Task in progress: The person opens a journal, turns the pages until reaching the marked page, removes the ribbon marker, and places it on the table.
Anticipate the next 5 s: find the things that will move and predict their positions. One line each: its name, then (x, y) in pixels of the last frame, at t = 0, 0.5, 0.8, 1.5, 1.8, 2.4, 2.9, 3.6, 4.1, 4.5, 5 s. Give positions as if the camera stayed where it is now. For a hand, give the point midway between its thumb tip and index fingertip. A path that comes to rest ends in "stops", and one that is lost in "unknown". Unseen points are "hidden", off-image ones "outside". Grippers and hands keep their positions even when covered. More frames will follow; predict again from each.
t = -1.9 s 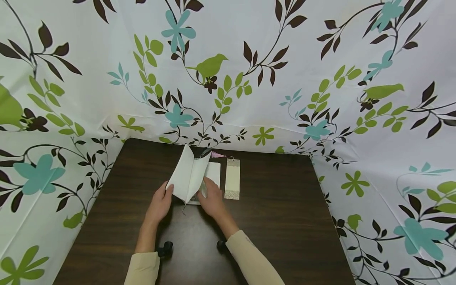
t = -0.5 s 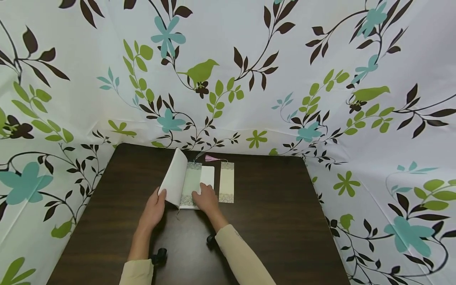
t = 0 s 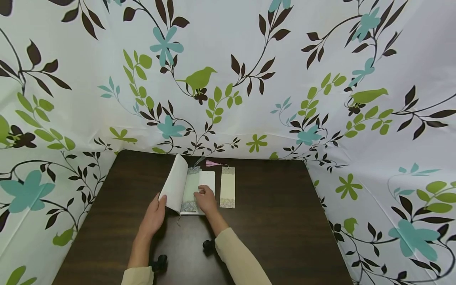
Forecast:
pale blue-green bookmark: (191, 189) (194, 188) (216, 182) (244, 186) stops
right hand: (193, 192) (197, 193) (219, 186) (250, 191) (248, 188) (189, 210) (191, 212) (197, 215) (206, 194) (179, 199) (174, 205)

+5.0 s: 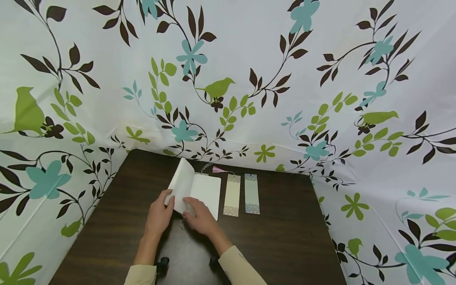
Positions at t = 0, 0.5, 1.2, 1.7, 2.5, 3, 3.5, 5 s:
right hand: (180, 207) (198, 210) (198, 214) (201, 218) (186, 204) (177, 207) (196, 211) (198, 221)

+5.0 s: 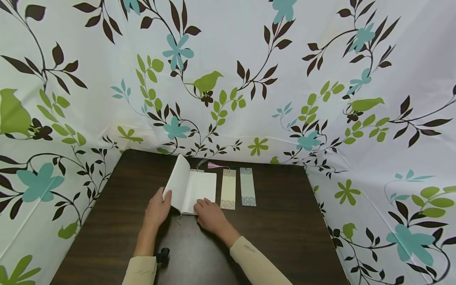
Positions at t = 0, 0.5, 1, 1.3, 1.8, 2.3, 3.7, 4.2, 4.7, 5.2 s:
right hand: (195, 216) (199, 208) (194, 192) (175, 202) (189, 203) (196, 209) (176, 200) (196, 193) stops

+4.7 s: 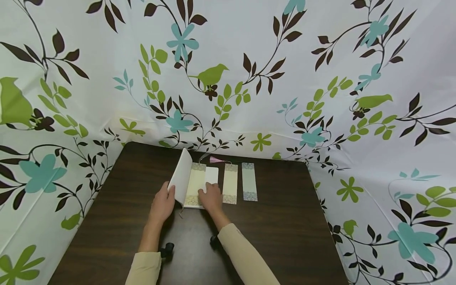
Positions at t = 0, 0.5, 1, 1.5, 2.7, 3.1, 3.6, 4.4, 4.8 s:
pale yellow bookmark: (195, 184) (195, 184) (195, 183) (219, 179) (265, 183) stops
right hand: (200, 189) (198, 186) (198, 187) (224, 183) (273, 185) (267, 185) (220, 187) (196, 205) (198, 207)

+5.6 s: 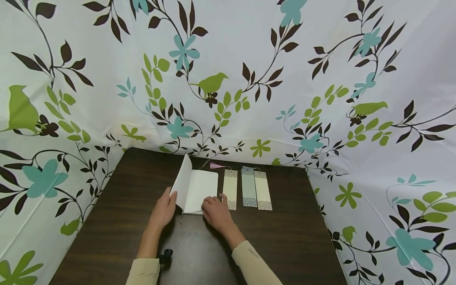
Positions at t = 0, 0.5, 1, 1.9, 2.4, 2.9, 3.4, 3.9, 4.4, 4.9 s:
right hand: (200, 212) (205, 197) (181, 198) (196, 206) (196, 208) (200, 210) (206, 197) (188, 195) (182, 198) (195, 207)

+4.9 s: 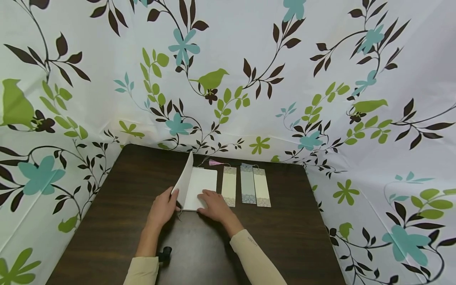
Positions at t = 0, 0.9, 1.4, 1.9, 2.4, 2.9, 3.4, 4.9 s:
right hand: (195, 205) (195, 208) (206, 193) (186, 196) (188, 200) (195, 204) (198, 209) (189, 191)

